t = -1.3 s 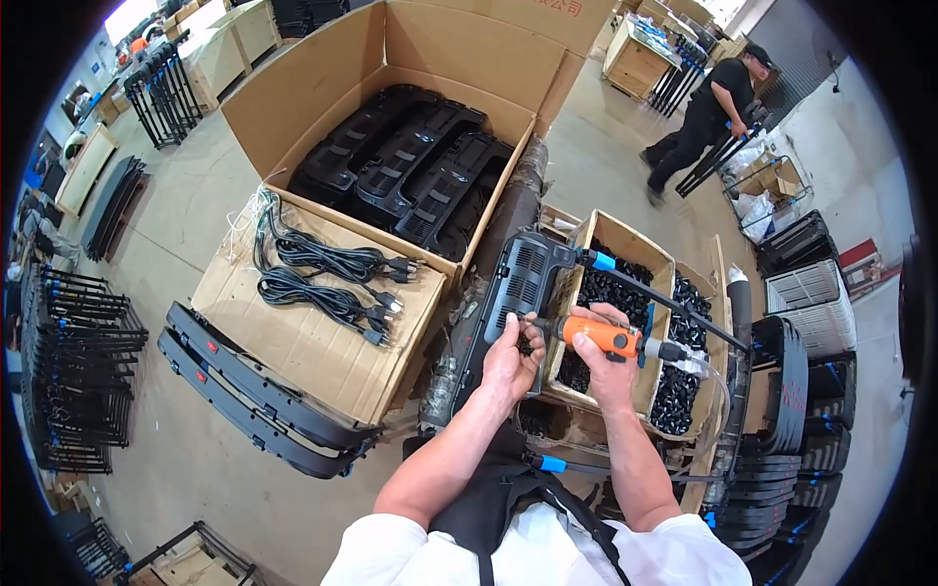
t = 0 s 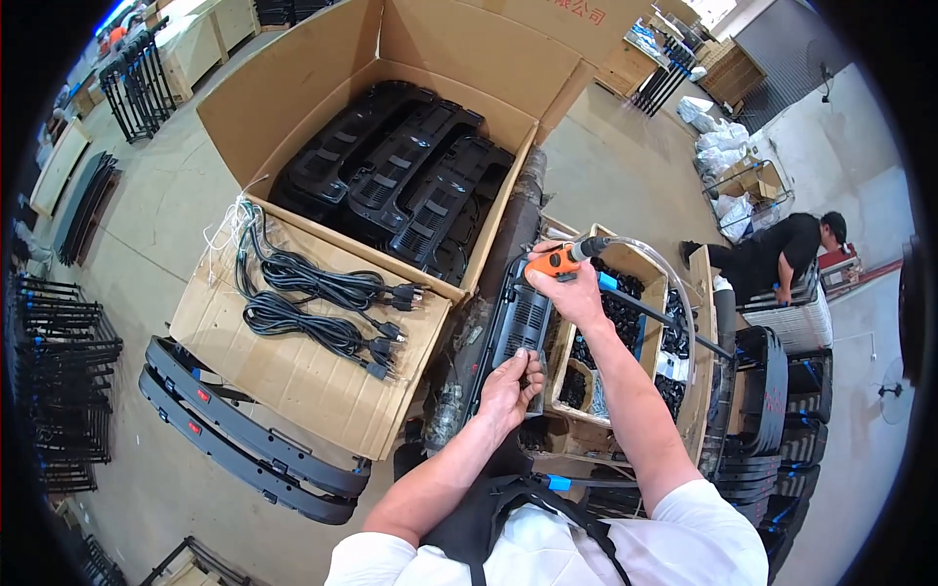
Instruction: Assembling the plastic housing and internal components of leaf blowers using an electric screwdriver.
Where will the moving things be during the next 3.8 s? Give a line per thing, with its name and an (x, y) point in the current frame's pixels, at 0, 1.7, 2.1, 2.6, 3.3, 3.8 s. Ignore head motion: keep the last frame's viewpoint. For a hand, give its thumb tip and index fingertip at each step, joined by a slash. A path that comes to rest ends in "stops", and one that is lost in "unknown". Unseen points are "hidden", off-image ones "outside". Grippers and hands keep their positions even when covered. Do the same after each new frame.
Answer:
orange powered screwdriver: (560, 261) (574, 299) (559, 285) (596, 406) (564, 413) (534, 410)
left hand: (520, 352)/(533, 355) (531, 374)/(543, 377) (521, 392)/(533, 391) (492, 386)/(509, 388) (503, 426)/(517, 427) (500, 433)/(515, 433)
right hand: (534, 275)/(539, 254) (544, 304)/(556, 279) (532, 301)/(540, 277) (571, 413)/(583, 378) (537, 420)/(550, 386) (509, 419)/(513, 394)

